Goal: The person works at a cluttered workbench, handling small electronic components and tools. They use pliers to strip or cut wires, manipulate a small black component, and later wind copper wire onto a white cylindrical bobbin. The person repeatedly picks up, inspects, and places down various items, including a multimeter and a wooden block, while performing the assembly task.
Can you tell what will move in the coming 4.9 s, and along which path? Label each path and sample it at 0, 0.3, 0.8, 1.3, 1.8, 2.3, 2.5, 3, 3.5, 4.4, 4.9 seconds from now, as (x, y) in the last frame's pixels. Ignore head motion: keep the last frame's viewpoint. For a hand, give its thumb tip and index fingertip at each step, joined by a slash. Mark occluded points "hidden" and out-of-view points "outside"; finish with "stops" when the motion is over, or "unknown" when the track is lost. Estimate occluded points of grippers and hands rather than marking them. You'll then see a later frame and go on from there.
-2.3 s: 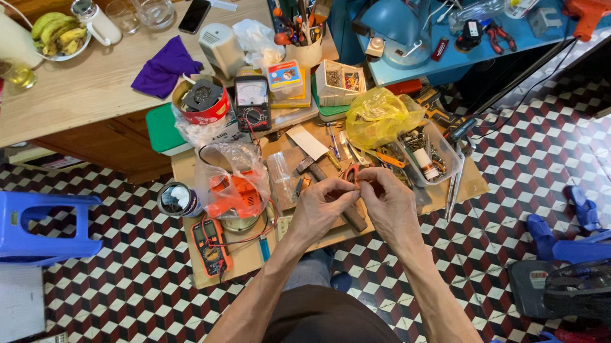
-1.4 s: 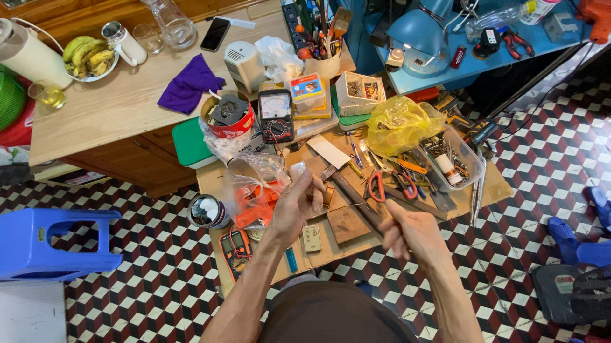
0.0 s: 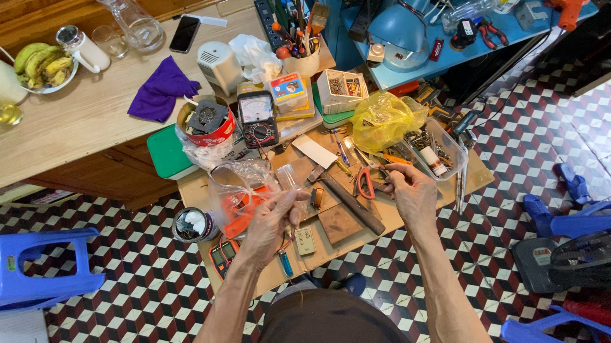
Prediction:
thin copper wire strand: (346, 178) (349, 169) (361, 173) (354, 174) (345, 183) (346, 197) (349, 182) (297, 228) (310, 289) (367, 153) (372, 157)
left hand: (287, 194)/(306, 198) (304, 175)/(321, 176) (346, 164)/(366, 174) (347, 160)/(361, 168) (310, 133)/(326, 128) (309, 125)/(324, 125) (297, 113)/(306, 119) (303, 131)/(313, 147) (353, 140)/(346, 173) (326, 166)/(343, 173) (344, 157)/(364, 169)
right hand: (394, 173)/(385, 165) (386, 176)/(383, 165) (363, 181)/(368, 182) (354, 188)/(355, 176) (365, 205)/(357, 202) (368, 229)/(363, 224) (390, 233)/(382, 231) (418, 224)/(410, 219) (378, 164)/(368, 151) (396, 119)/(392, 127) (381, 131)/(379, 136)

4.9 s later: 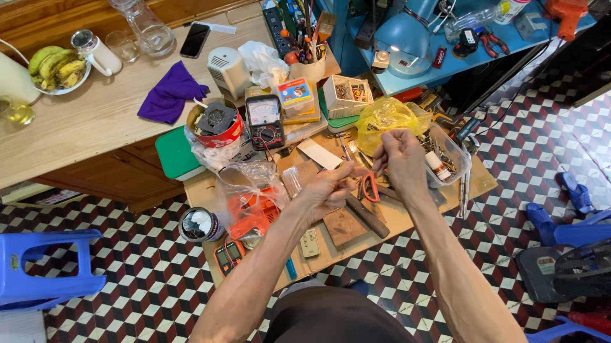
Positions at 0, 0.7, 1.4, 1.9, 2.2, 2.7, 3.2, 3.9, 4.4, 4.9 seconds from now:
thin copper wire strand: (376, 160) (367, 174) (374, 170) (383, 165) (386, 163) (390, 161) (373, 162) (388, 171) (386, 186) (395, 196)
left hand: (349, 160)/(368, 172) (344, 192)/(357, 193) (347, 185)/(363, 191) (354, 183)/(369, 191) (356, 184)/(368, 191) (360, 181)/(372, 189) (341, 181)/(351, 193) (359, 214)/(367, 225) (361, 232)/(369, 244) (377, 248)/(389, 259)
right hand: (386, 134)/(383, 139) (381, 145)/(377, 147) (383, 134)/(382, 138) (408, 123)/(403, 130) (420, 123)/(409, 129) (437, 125)/(424, 126) (411, 135)/(406, 137) (425, 128)/(407, 126) (425, 140)/(409, 133) (417, 147)/(407, 145)

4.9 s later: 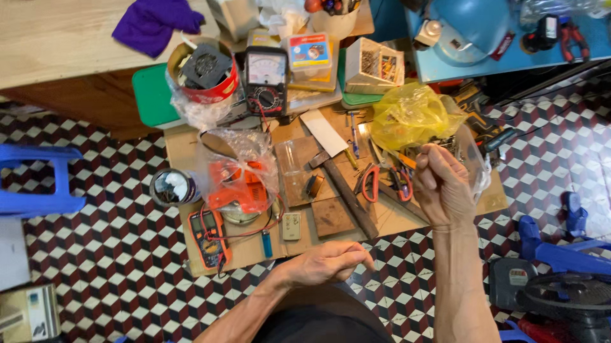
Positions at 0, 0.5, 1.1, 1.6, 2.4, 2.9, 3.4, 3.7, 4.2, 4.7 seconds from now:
small black bobbin with copper coil: (314, 186) (314, 186) (314, 186) (313, 186) (310, 175) (340, 162) (337, 154) (336, 150) (336, 142) (336, 151)
thin copper wire strand: (396, 205) (370, 217) hidden hidden hidden (343, 178) (350, 165) (347, 163) (337, 177) (359, 169)
left hand: (361, 256)/(370, 269) (358, 228)/(372, 241) (359, 256)/(371, 253) (313, 205)/(300, 192) (311, 182)/(311, 187) (319, 161)/(327, 162) (331, 152)/(327, 152) (332, 147)/(328, 149) (332, 140)/(318, 131) (333, 146)/(329, 137)
right hand: (437, 155)/(427, 149) (402, 186)/(386, 175) (356, 214)/(358, 197) (352, 230)/(355, 232) (362, 215)/(362, 211) (352, 185)/(340, 180) (367, 176)/(351, 167) (356, 171)/(342, 163) (345, 196)/(333, 197) (377, 182)/(377, 179)

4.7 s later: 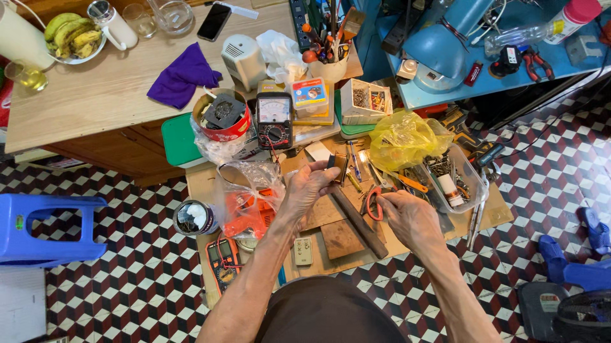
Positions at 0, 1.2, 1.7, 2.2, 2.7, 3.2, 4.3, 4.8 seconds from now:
small black bobbin with copper coil: (337, 169) (351, 176) (348, 181) (366, 210) (357, 194) (356, 195) (361, 184) (360, 184)
thin copper wire strand: (363, 191) (362, 183) (361, 192) (366, 197) (362, 210) hidden hidden hidden
left hand: (335, 169)/(331, 163) (348, 184)/(345, 166) (347, 187)/(352, 171) (354, 215)/(364, 207) (347, 195)/(349, 189) (357, 201)/(360, 191) (361, 198)/(362, 180) (354, 209)/(358, 191)
right hand: (381, 201)/(381, 199) (366, 187)/(362, 186) (366, 203)/(371, 201) (371, 191)/(368, 194) (369, 219)/(363, 214) (365, 207)/(371, 199) (372, 200)/(372, 196) (372, 209)/(365, 210)

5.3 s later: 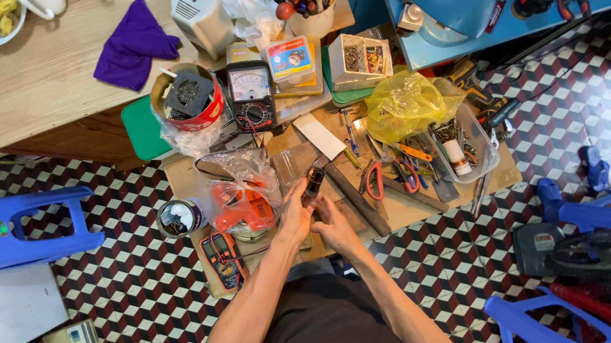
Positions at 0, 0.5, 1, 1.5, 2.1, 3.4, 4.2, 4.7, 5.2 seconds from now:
small black bobbin with copper coil: (314, 183) (295, 180) (304, 184) stops
white cylindrical spool with copper windings: (456, 157) (456, 157) (450, 161) (483, 147) (456, 203) outside outside outside outside
thin copper wire strand: hidden hidden hidden hidden hidden hidden outside (318, 321) (326, 306)
left hand: (300, 179)/(304, 176) (285, 174)/(282, 171) (288, 209)/(275, 195) (404, 178)/(401, 168) (425, 193)/(422, 170) (287, 300)/(298, 278) (271, 312)/(275, 292) outside/(289, 331) (301, 324)/(302, 277)
right hand: (315, 225)/(320, 197) (362, 265)/(362, 263) (444, 177)/(454, 166) (459, 178)/(466, 168) (436, 208)/(453, 154) (353, 283)/(351, 283) outside (332, 318)/(330, 324) (331, 316)/(325, 326)

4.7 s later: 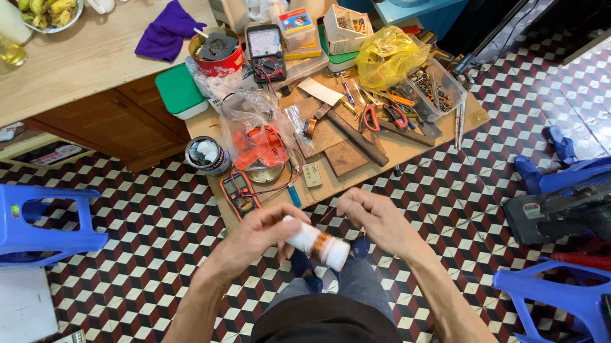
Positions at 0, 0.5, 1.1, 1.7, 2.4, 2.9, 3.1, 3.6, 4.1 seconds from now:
white cylindrical spool with copper windings: (316, 243) (329, 186) (431, 150) outside outside (584, 293) (542, 266) (428, 243) (400, 251)
thin copper wire strand: (333, 217) (339, 198) hidden hidden (537, 283) (538, 262) (488, 226) (403, 219) (398, 215)
left hand: (300, 223)/(308, 222) (320, 196)/(316, 173) (415, 170)/(432, 122) (495, 207)/(512, 196) (464, 275)/(466, 273) (517, 272)/(522, 253) (456, 227)/(458, 217) (374, 202)/(379, 199) (385, 200)/(388, 192)
right hand: (345, 208)/(344, 223) (345, 204)/(340, 220) (463, 184)/(445, 164) outside/(579, 257) outside outside/(555, 261) (565, 268)/(515, 237) (438, 242)/(409, 224) (409, 247)/(385, 237)

